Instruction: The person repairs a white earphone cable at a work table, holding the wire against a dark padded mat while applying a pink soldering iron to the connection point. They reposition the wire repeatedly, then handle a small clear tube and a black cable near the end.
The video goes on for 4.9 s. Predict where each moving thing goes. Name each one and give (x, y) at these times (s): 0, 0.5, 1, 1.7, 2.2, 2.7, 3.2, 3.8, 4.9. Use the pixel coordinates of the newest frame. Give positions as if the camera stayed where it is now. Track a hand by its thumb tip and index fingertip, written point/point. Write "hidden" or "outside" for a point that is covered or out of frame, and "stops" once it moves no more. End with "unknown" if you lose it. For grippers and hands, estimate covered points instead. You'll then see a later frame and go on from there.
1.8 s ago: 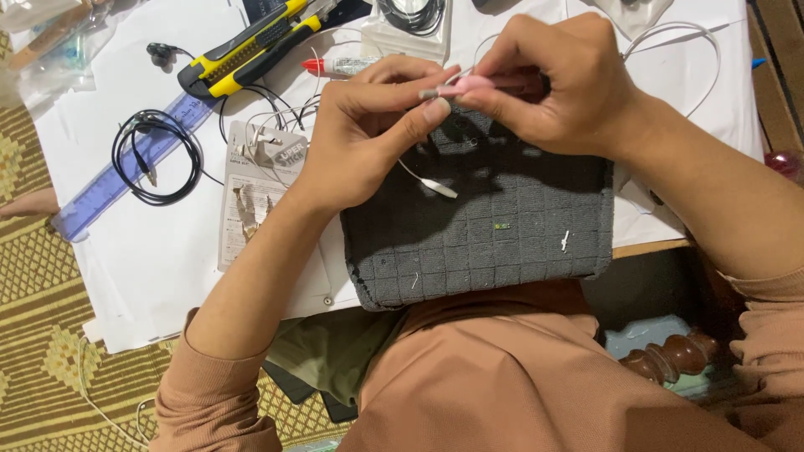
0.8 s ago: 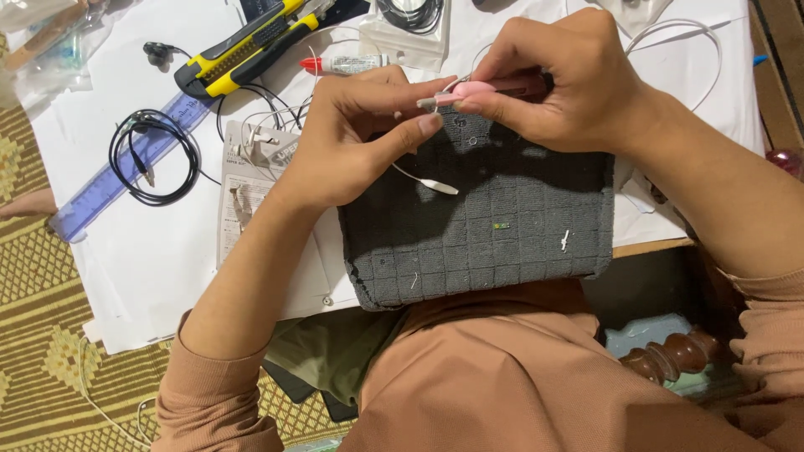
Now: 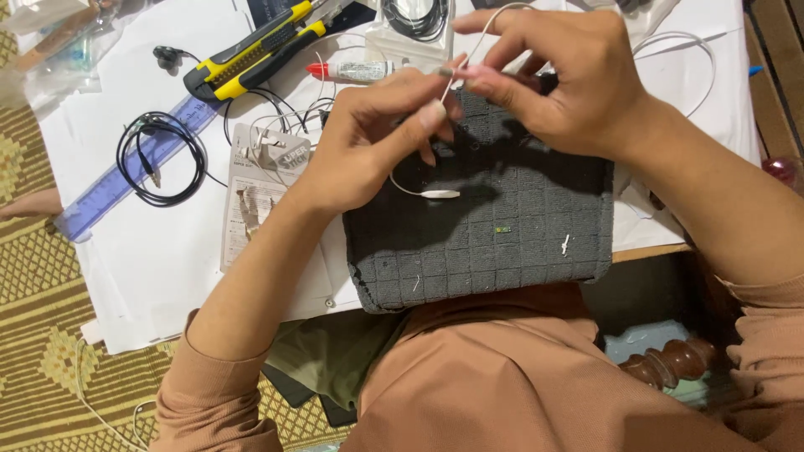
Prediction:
pink pen-shaped tool: (498, 79) (493, 101) (503, 71) (491, 99) (488, 84) (487, 73) (495, 51) (485, 75) (486, 83)
white earphone cable: (457, 70) (463, 86) (454, 90) (456, 97) (449, 115) (447, 116) (451, 108) (444, 120) (435, 137)
left hand: (440, 117)/(463, 84) (443, 136)/(457, 101) (449, 163)/(460, 68) (444, 137)/(457, 96) (458, 148)/(475, 70) (458, 153)/(466, 54) (460, 149)/(460, 45) (443, 107)/(454, 71) (445, 116)/(456, 75)
right hand: (468, 83)/(491, 73) (467, 107)/(489, 106) (475, 75)/(496, 67) (467, 111)/(475, 85) (469, 94)/(478, 68) (466, 82)/(480, 57) (471, 55)/(481, 13) (467, 78)/(471, 67) (464, 92)/(471, 72)

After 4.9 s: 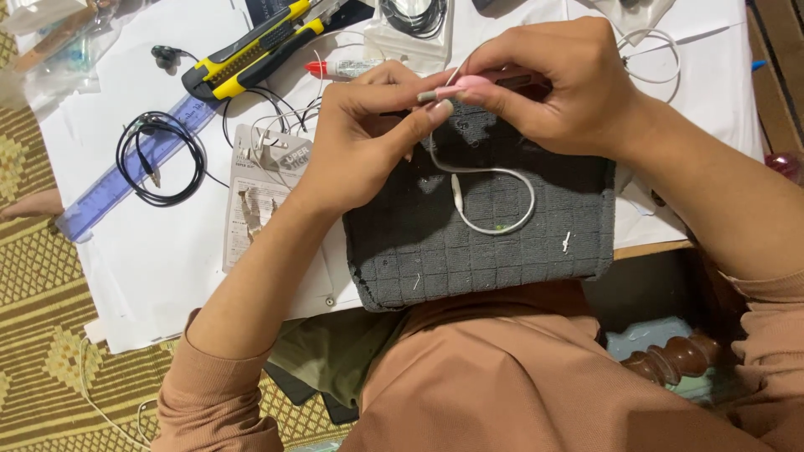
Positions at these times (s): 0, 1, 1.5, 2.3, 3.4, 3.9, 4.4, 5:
pink pen-shaped tool: (482, 84) (481, 84) (487, 71) (479, 88) (491, 64) (481, 83) (488, 68) (479, 90)
white earphone cable: (432, 138) (417, 152) (415, 175) (403, 183) (419, 185) (404, 199) (400, 208) (406, 201)
left hand: (442, 117)/(453, 76) (443, 117)/(451, 84) (450, 139)/(455, 66) (446, 119)/(451, 80) (443, 111)/(459, 49) (448, 115)/(453, 76) (451, 145)/(460, 56) (445, 117)/(452, 88)
right hand: (461, 92)/(468, 73) (461, 94)/(467, 76) (465, 76)/(474, 64) (457, 95)/(468, 81) (465, 67)/(477, 59) (458, 87)/(465, 74) (465, 72)/(472, 58) (459, 98)/(465, 83)

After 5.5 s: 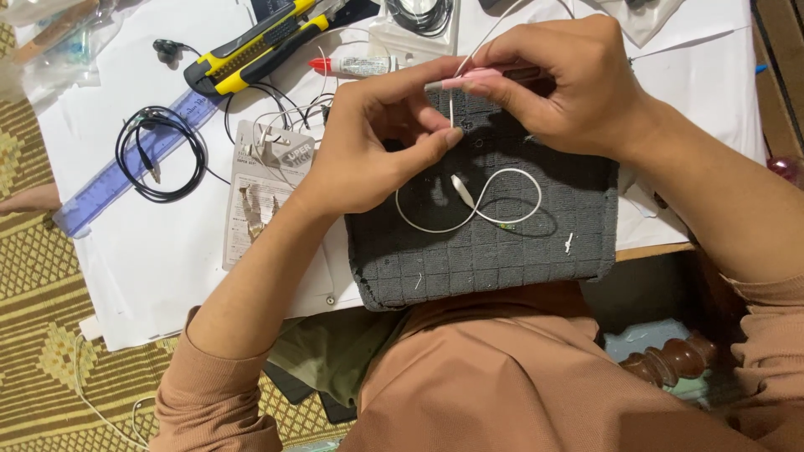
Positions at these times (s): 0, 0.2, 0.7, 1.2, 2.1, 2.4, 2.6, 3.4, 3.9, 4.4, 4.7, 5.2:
pink pen-shaped tool: (489, 77) (488, 74) (486, 74) (483, 80) (482, 85) (481, 86) (483, 87) (481, 86) (484, 73) (495, 56) (492, 65) (485, 82)
white earphone cable: (404, 216) (402, 223) (460, 212) (425, 228) (425, 239) (446, 256) (486, 222) (440, 253) (444, 257) (446, 261) (449, 268) (441, 254)
left hand: (452, 141)/(464, 68) (457, 149)/(465, 64) (446, 103)/(457, 67) (448, 96)/(449, 81) (447, 106)/(451, 87) (449, 107)/(450, 89) (448, 109)/(450, 92) (449, 118)/(448, 90) (456, 131)/(453, 71) (462, 140)/(451, 51) (462, 143)/(455, 61) (450, 107)/(449, 82)
right hand: (466, 82)/(476, 70) (466, 78)/(475, 69) (468, 77)/(474, 67) (465, 86)/(474, 75) (465, 94)/(471, 80) (465, 94)/(471, 79) (464, 95)/(471, 80) (463, 95)/(473, 78) (466, 81)/(473, 66) (471, 59)/(486, 48) (472, 69)/(482, 57) (468, 88)/(471, 80)

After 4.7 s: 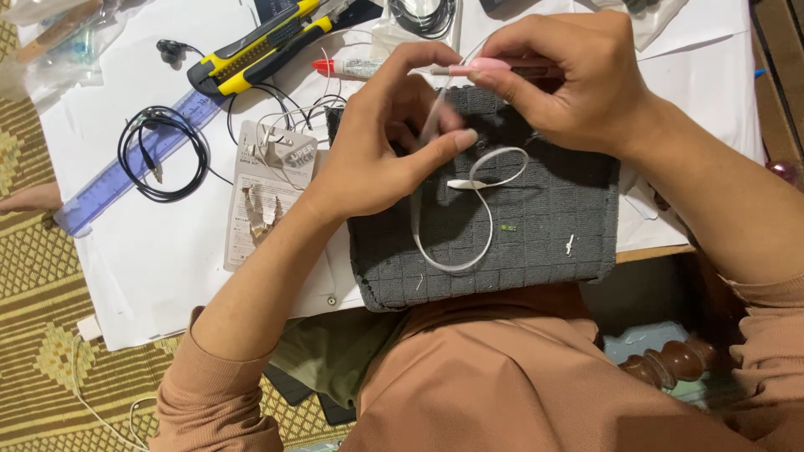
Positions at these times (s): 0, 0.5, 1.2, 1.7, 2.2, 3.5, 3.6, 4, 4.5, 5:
pink pen-shaped tool: (494, 68) (487, 85) (485, 90) (482, 81) (490, 63) (484, 86) (483, 93) (481, 92) (483, 89) (488, 77)
left hand: (463, 144)/(458, 64) (452, 109)/(451, 84) (448, 106)/(455, 88) (443, 108)/(454, 69) (447, 120)/(459, 45) (455, 116)/(458, 83) (454, 112)/(456, 88) (453, 106)/(445, 88) (452, 102)/(435, 88) (454, 124)/(444, 68)
right hand: (474, 71)/(484, 60) (470, 90)/(473, 82) (464, 98)/(471, 85) (463, 84)/(472, 72) (470, 62)/(479, 55) (469, 90)/(468, 77) (467, 99)/(466, 84) (466, 97)/(462, 82) (465, 93)/(466, 81) (475, 75)/(474, 63)

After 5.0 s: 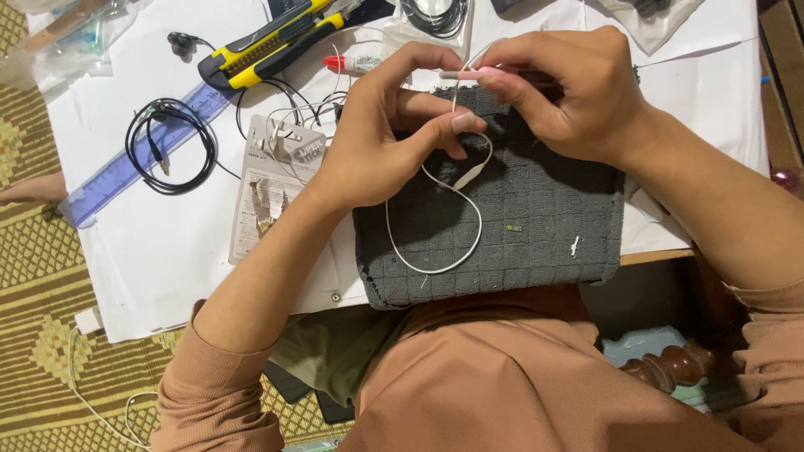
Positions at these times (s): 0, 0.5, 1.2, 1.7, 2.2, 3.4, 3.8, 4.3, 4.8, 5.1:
pink pen-shaped tool: (499, 78) (508, 64) (531, 51) (514, 85) (502, 121) (508, 65) (505, 65) (510, 76) (508, 89) (507, 90)
white earphone cable: (442, 270) (446, 279) (449, 284) (457, 262) (457, 252) (463, 237) (469, 240) stops
left hand: (464, 123)/(456, 68) (474, 147)/(480, 43) (483, 134)/(515, 77) (434, 66)/(492, 89) (457, 84)/(471, 64) (459, 89)/(455, 113) (464, 95)/(459, 106) (460, 97)/(470, 86) (463, 106)/(466, 98) (463, 107)/(469, 103)
right hand: (486, 75)/(485, 64) (488, 62)/(489, 52) (503, 70)/(511, 72) (488, 87)/(484, 86) (491, 125)/(471, 112) (493, 65)/(489, 63) (495, 54)/(489, 85) (494, 60)/(489, 89) (498, 68)/(500, 112) (495, 72)/(503, 116)

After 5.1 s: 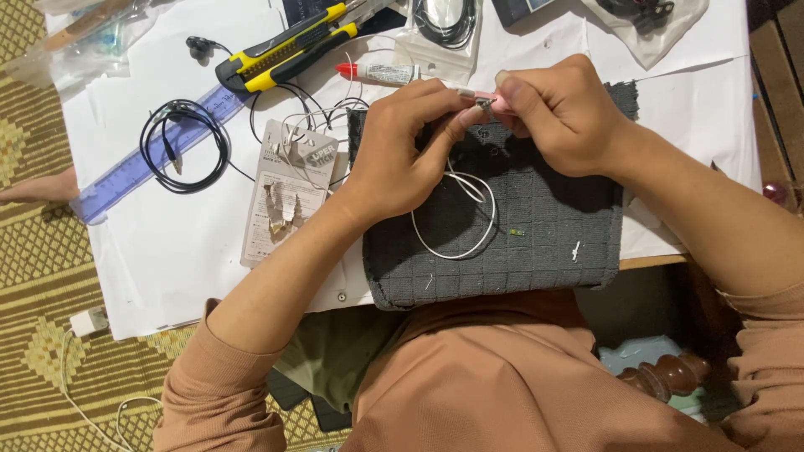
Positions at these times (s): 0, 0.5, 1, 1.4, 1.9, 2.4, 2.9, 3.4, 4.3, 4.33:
pink pen-shaped tool: (511, 105) (518, 98) (503, 87) (501, 94) (503, 88) (503, 91) (504, 86) (501, 76) stops
white earphone cable: (477, 244) (476, 242) (476, 236) (476, 234) (476, 233) (472, 221) stops
left hand: (471, 120)/(476, 116) (459, 100)/(461, 121) (466, 103)/(475, 105) (463, 107)/(478, 99) (462, 101)/(475, 101) (463, 101)/(469, 95) (465, 102)/(470, 87) (460, 97)/(464, 54) (459, 103)/(474, 73) (459, 105)/(475, 75)
right hand: (500, 88)/(507, 130) (508, 88)/(515, 127) (484, 85)/(493, 88) (481, 95)/(486, 98) (485, 88)/(492, 87) (484, 90)/(488, 90) (488, 83)/(494, 88) (490, 77)/(486, 69) stops

